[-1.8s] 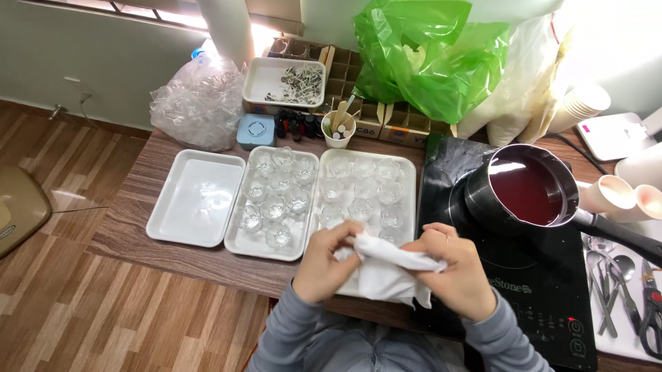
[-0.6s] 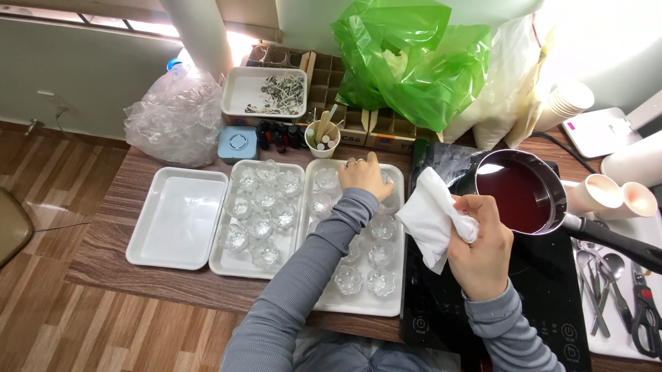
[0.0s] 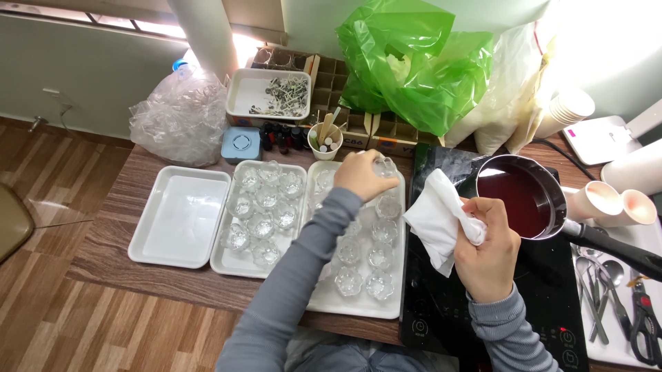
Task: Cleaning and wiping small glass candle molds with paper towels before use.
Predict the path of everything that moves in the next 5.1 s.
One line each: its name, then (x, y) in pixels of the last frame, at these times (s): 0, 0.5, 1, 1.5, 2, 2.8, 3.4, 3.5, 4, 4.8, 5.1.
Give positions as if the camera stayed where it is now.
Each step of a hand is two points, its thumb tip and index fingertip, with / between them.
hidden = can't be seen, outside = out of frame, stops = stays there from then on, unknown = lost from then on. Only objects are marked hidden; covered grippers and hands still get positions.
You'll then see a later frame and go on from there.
white paper towel: (440, 219) (417, 226) (373, 235) (387, 244) (393, 244) (398, 254) (409, 250) (417, 243) (405, 233) (379, 241) (386, 261)
small glass candle mold: (384, 168) (353, 204) (350, 225) (362, 237) (369, 226) (359, 225) (356, 230) (344, 232) (350, 237) (352, 228) (346, 231)
left hand: (391, 181)/(374, 164) (349, 205)/(353, 180) (375, 241)/(368, 214) (369, 242)/(366, 219) (371, 242)/(367, 221) (375, 225)/(370, 213) (344, 216)/(356, 213) (334, 211)/(350, 214) (339, 207)/(361, 222) (344, 206)/(356, 220) (341, 212)/(353, 213)
right hand: (463, 218)/(469, 206) (438, 226)/(445, 216) (388, 257)/(363, 233) (378, 255)/(368, 242) (374, 257)/(376, 241) (384, 250)/(376, 231) (401, 246)/(399, 229) (419, 228)/(404, 209) (402, 248)/(400, 232) (382, 256)/(355, 239) (384, 252)/(366, 227)

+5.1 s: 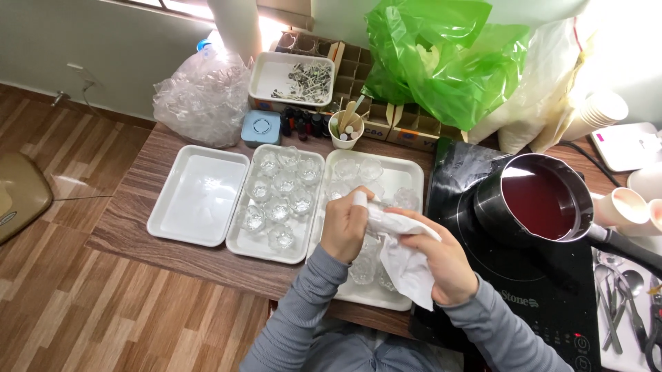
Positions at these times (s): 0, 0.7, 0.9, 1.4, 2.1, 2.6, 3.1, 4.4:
white paper towel: (405, 253) (391, 258) (394, 245) (395, 242) (416, 257) (404, 272) (417, 262) (419, 213)
small glass candle mold: (374, 218) (376, 218) (376, 206) (382, 220) (399, 215) (400, 223) (385, 214) (387, 215)
left hand: (363, 201)/(374, 203) (360, 195)/(372, 202) (360, 198)/(372, 196) (370, 198)/(381, 211) (392, 213)/(401, 204) (387, 215)/(404, 206) (388, 220)/(385, 191) (375, 197)/(385, 206)
right hand: (404, 244)/(386, 218) (390, 247)/(379, 224) (403, 237)/(387, 218) (394, 263)/(382, 225) (429, 253)/(407, 221) (412, 267)/(398, 229) (413, 246)/(395, 221) (415, 256)/(389, 220)

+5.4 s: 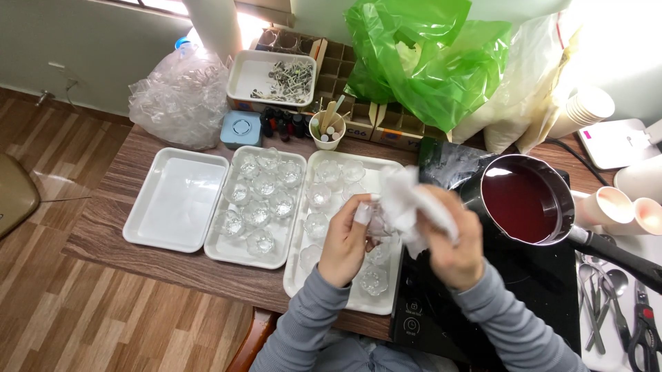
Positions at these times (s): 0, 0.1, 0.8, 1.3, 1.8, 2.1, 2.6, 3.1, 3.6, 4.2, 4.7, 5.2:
white paper towel: (412, 209) (395, 220) (403, 235) (403, 239) (452, 216) (420, 226) (416, 229) (398, 238) (430, 218) (385, 228) (411, 218) (402, 226)
small glass candle mold: (379, 220) (377, 228) (386, 248) (383, 248) (384, 226) (381, 215) (374, 214) (377, 210) (379, 226) (378, 206) (377, 215) (383, 211)
left hand: (368, 209)/(381, 201) (368, 206)/(388, 212) (373, 215)/(395, 225) (377, 215)/(397, 227) (359, 197)/(384, 209) (366, 195)/(383, 201) (368, 205)/(373, 200) (361, 193)/(369, 199) (367, 197)/(384, 214) (358, 185)/(367, 191) (357, 187)/(371, 198) (364, 192)/(375, 197)
right hand: (429, 209)/(425, 186) (411, 227)/(396, 197) (398, 237)/(403, 221) (399, 241)/(403, 226) (450, 216)/(460, 199) (411, 230)/(425, 222) (404, 232)/(412, 229) (394, 242)/(400, 211) (439, 213)/(457, 210) (396, 257)/(374, 215) (411, 239)/(402, 220) (406, 245)/(394, 222)

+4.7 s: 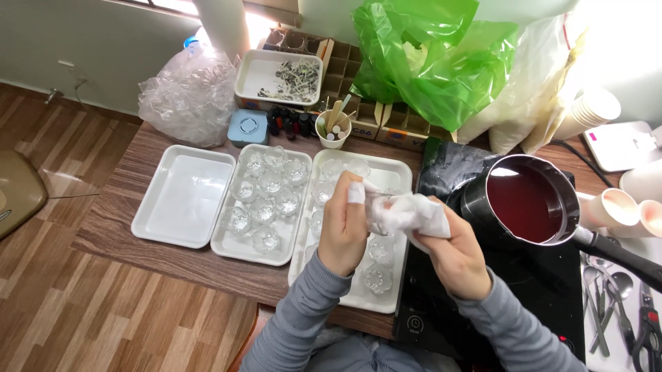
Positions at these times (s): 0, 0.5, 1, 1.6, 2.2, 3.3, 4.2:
white paper towel: (414, 216) (405, 224) (402, 228) (385, 219) (386, 225) (384, 228) (404, 189)
small glass candle mold: (380, 212) (386, 208) (366, 210) (369, 208) (368, 212) (369, 216) (368, 209)
left hand: (360, 185)/(374, 195) (367, 189)/(378, 194) (353, 184)/(370, 196) (362, 187)/(374, 202) (351, 195)/(357, 199) (362, 193)/(369, 208) (351, 182)/(371, 193)
right hand: (414, 236)/(404, 217) (408, 242)/(397, 220) (385, 249)/(401, 233) (404, 238)/(380, 217) (382, 250)/(367, 229) (390, 247)/(375, 232) (417, 206)/(401, 203)

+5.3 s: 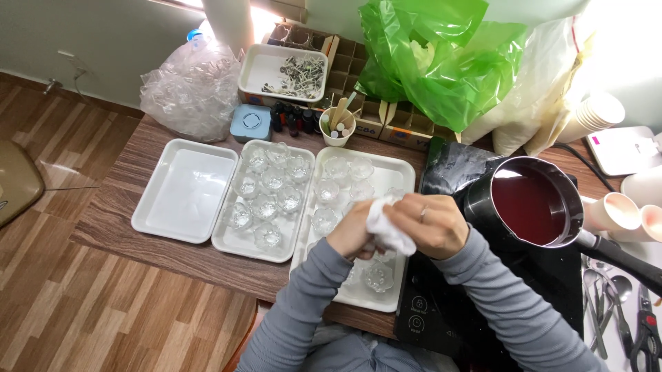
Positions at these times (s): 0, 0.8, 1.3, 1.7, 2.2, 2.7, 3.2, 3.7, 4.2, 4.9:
white paper towel: (388, 227) (407, 211) (409, 201) (408, 219) (447, 195) (382, 228) (415, 206) (415, 216) (419, 204) (448, 204)
small glass candle mold: (372, 229) hidden hidden (387, 222) (370, 201) (372, 207) (373, 202) (386, 203) (387, 209) (376, 207)
left hand: (377, 197)/(393, 208) (390, 207)/(383, 204) (379, 193)/(377, 195) (378, 202)/(379, 206) (347, 182)/(371, 181) (360, 178)/(377, 186) (362, 184)/(372, 191) (377, 193)/(379, 197) (387, 208)/(383, 190) (357, 189)/(376, 195)
right hand: (394, 219)/(392, 199) (392, 214)/(388, 205) (391, 207)/(391, 195) (392, 229)/(384, 216) (435, 201)/(422, 205) (391, 240)/(380, 223) (399, 223)/(398, 205) (401, 224)/(397, 211) (406, 204)/(399, 197) (424, 208)/(424, 195)

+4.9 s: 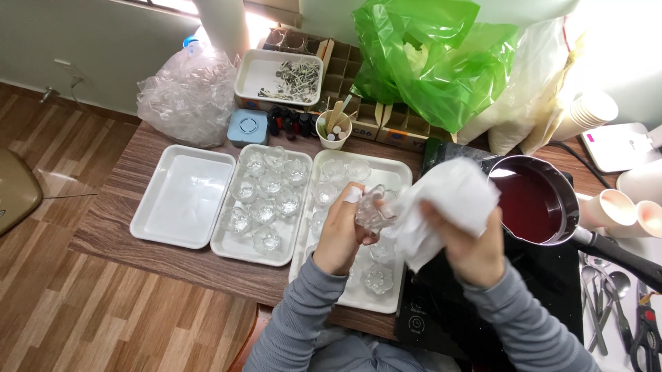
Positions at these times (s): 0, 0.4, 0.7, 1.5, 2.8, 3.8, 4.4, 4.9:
white paper towel: (445, 207) (411, 193) (392, 222) (418, 189) (380, 230) (426, 185) (379, 219) (387, 224)
small glass candle mold: (374, 210) (382, 216) (372, 224) (373, 215) (368, 228) (368, 208) (367, 208) (371, 205)
left hand: (355, 192)/(374, 198) (364, 196)/(377, 192) (365, 197)/(379, 211) (360, 191)/(378, 210) (369, 201)/(384, 212) (345, 192)/(365, 199) (350, 190)/(366, 198) (352, 189)/(364, 194)
right hand: (421, 211)/(422, 198) (393, 215)/(393, 201) (384, 228)/(386, 207) (411, 207)/(403, 181) (388, 225)/(373, 205) (427, 191)/(444, 198) (372, 241)/(373, 205) (381, 233)/(374, 199)

